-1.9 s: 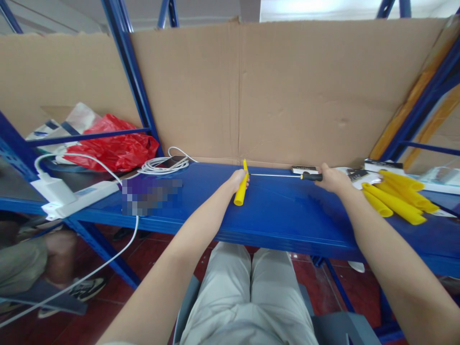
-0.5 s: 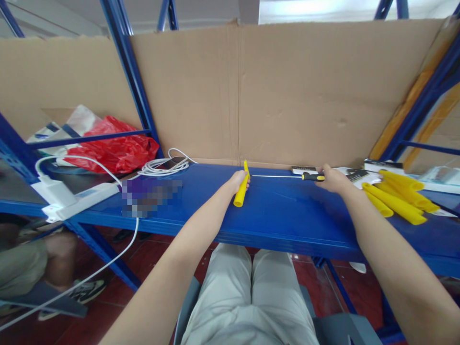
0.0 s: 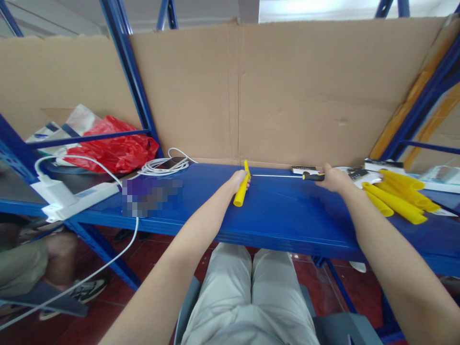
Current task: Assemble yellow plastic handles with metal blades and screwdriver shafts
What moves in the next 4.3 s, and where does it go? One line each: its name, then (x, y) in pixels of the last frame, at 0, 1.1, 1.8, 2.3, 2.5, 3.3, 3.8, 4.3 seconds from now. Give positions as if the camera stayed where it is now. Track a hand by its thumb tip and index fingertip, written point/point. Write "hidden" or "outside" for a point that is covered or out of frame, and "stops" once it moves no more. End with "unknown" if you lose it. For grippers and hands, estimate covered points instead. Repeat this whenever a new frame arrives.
yellow plastic scraper handle: (243, 186) (243, 187) (246, 186) (258, 189) (259, 188) stops
long screwdriver with black and yellow grip: (303, 176) (304, 177) (295, 182) (276, 187) stops
left hand: (247, 173)/(251, 175) (247, 173)/(252, 175) (249, 171)/(254, 173) (263, 172)/(268, 176) (266, 173)/(271, 176) (272, 175)/(276, 179) stops
right hand: (316, 181)/(317, 173) (315, 180)/(316, 175) (305, 186)/(308, 181) (286, 192)/(284, 188) (281, 190)/(281, 187) (280, 178)/(280, 181) (281, 179)/(280, 181) (284, 177)/(284, 179)

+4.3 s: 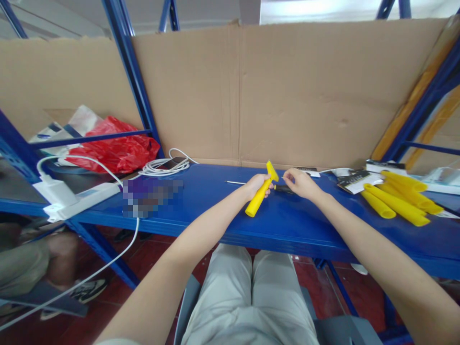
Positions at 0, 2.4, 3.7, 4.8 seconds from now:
yellow plastic scraper handle: (262, 191) hidden (249, 188) (243, 185)
long screwdriver with black and yellow grip: (276, 188) (276, 188) (276, 188) (294, 169)
right hand: (285, 178)/(284, 179) (313, 181)/(306, 178) unknown

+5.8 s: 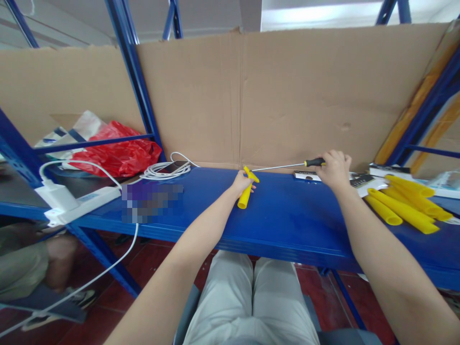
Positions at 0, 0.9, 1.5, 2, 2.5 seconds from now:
right hand: (317, 165)/(314, 160) (317, 165)/(313, 161) (314, 162)/(323, 155) (327, 158)/(328, 152) unknown

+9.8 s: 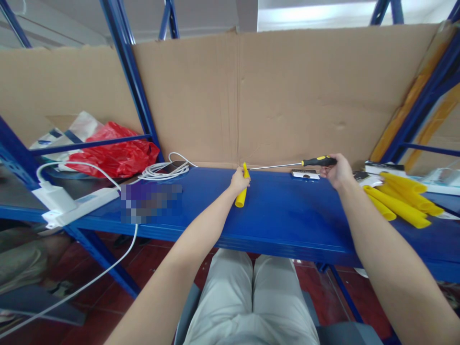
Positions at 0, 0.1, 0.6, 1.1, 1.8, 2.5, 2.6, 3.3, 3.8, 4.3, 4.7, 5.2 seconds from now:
yellow plastic scraper handle: (243, 188) (243, 187) (243, 187) (247, 188) (262, 190) stops
long screwdriver with black and yellow grip: (303, 163) (303, 163) (300, 170) (268, 184) (268, 189) stops
left hand: (249, 179)/(247, 171) (248, 179)/(246, 171) (248, 177)/(246, 169) (254, 178)/(253, 169) (271, 183)/(275, 174) (273, 184)/(278, 175) (273, 184)/(277, 175) (274, 185)/(277, 174) (276, 186)/(275, 177) (274, 187)/(275, 177) stops
right hand: (325, 153)/(328, 158) (327, 154)/(330, 157) (322, 155)/(325, 160) (286, 190)/(287, 182) (276, 174)/(275, 172) (278, 173)/(278, 175) stops

